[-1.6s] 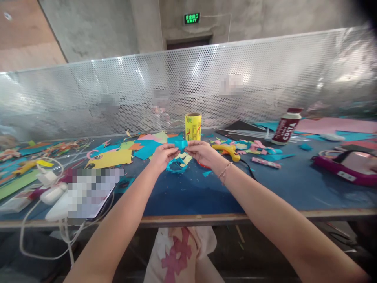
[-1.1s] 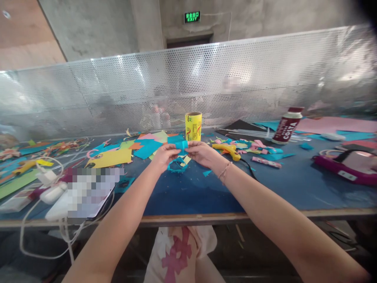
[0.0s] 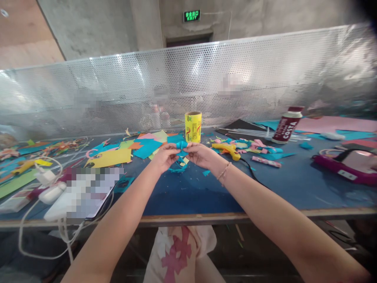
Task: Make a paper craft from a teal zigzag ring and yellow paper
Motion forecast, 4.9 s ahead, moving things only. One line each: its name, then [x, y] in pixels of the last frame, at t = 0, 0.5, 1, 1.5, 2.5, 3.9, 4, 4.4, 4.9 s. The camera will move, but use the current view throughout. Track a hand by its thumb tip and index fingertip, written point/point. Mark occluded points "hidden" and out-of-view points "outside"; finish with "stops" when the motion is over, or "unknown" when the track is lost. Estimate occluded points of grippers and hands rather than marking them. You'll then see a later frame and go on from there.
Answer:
left hand: [181, 150]/[180, 145] [178, 146]/[176, 143] [178, 147]/[176, 144] [178, 146]/[175, 144] [177, 142]/[177, 141] [177, 143]/[171, 139] [177, 143]/[172, 140] [179, 143]/[176, 139] [180, 145]/[176, 137]
right hand: [183, 150]/[188, 146] [184, 148]/[184, 143] [181, 149]/[182, 143] [182, 148]/[181, 143] [181, 146]/[183, 146] [187, 146]/[180, 139] [187, 147]/[180, 141] [189, 147]/[181, 145] [189, 145]/[183, 142]

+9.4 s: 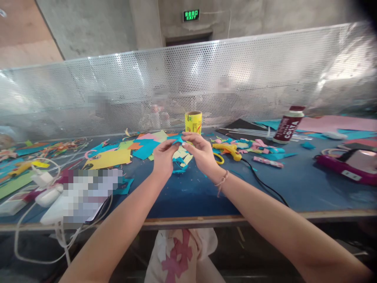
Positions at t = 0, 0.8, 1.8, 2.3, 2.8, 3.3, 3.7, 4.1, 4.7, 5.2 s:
small teal paper piece: [179, 139] [180, 140] [180, 144] [180, 144] [182, 144] [181, 145] [182, 144] [182, 145] [182, 147] [180, 147]
left hand: [181, 144]/[178, 140] [181, 144]/[177, 141] [180, 144]/[177, 144] [179, 143]/[179, 144] [180, 144]/[180, 145] [181, 145]/[180, 145] [182, 147]/[181, 146] [182, 147]/[176, 146] [184, 148]/[180, 148] [180, 144]/[177, 146]
right hand: [184, 144]/[183, 140] [183, 144]/[183, 142] [181, 147]/[183, 144] [182, 146]/[185, 145] [183, 144]/[185, 147] [182, 144]/[186, 146] [183, 143]/[184, 143] [182, 144]/[184, 144] [184, 148]/[179, 147] [183, 145]/[182, 148]

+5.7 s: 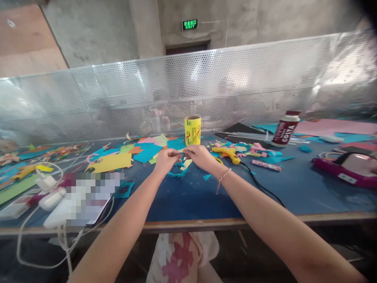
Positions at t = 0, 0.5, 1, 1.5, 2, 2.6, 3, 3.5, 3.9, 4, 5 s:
left hand: [183, 155]/[181, 155] [181, 151]/[180, 148] [178, 149]/[176, 147] [180, 151]/[179, 149] [180, 150]/[179, 149] [179, 149]/[179, 148] [185, 154]/[185, 149] [182, 151]/[182, 147] [180, 149]/[180, 147] [181, 149]/[180, 146] [181, 152]/[179, 146]
right hand: [185, 152]/[182, 156] [182, 152]/[182, 151] stops

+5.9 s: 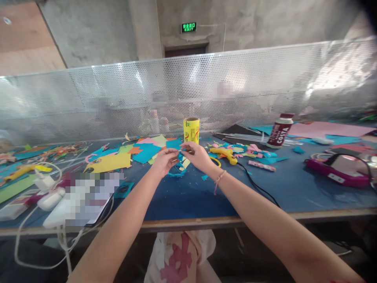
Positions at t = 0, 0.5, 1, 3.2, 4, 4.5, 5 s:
small teal paper piece: [180, 152] [181, 150] [181, 151] [171, 148] [166, 146] stops
scissors with red and yellow handles: [214, 162] [214, 162] [214, 162] [200, 160] [185, 160] stops
left hand: [180, 153]/[176, 151] [180, 151]/[179, 148] [181, 151]/[181, 148] [174, 148]/[169, 149] [169, 145]/[166, 145] stops
right hand: [183, 152]/[180, 148] [183, 150]/[181, 149] [181, 152]/[182, 149] [201, 161]/[203, 161] [177, 161]/[184, 164] stops

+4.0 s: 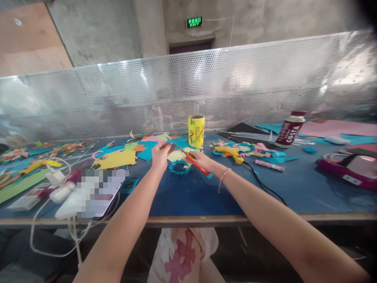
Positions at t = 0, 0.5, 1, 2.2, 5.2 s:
scissors with red and yellow handles: [190, 158] [189, 157] [189, 157] [188, 155] [203, 143]
right hand: [182, 159]/[189, 161] [181, 158]/[187, 162] [180, 158]/[189, 163] [180, 156]/[188, 162] [190, 146]/[198, 144]

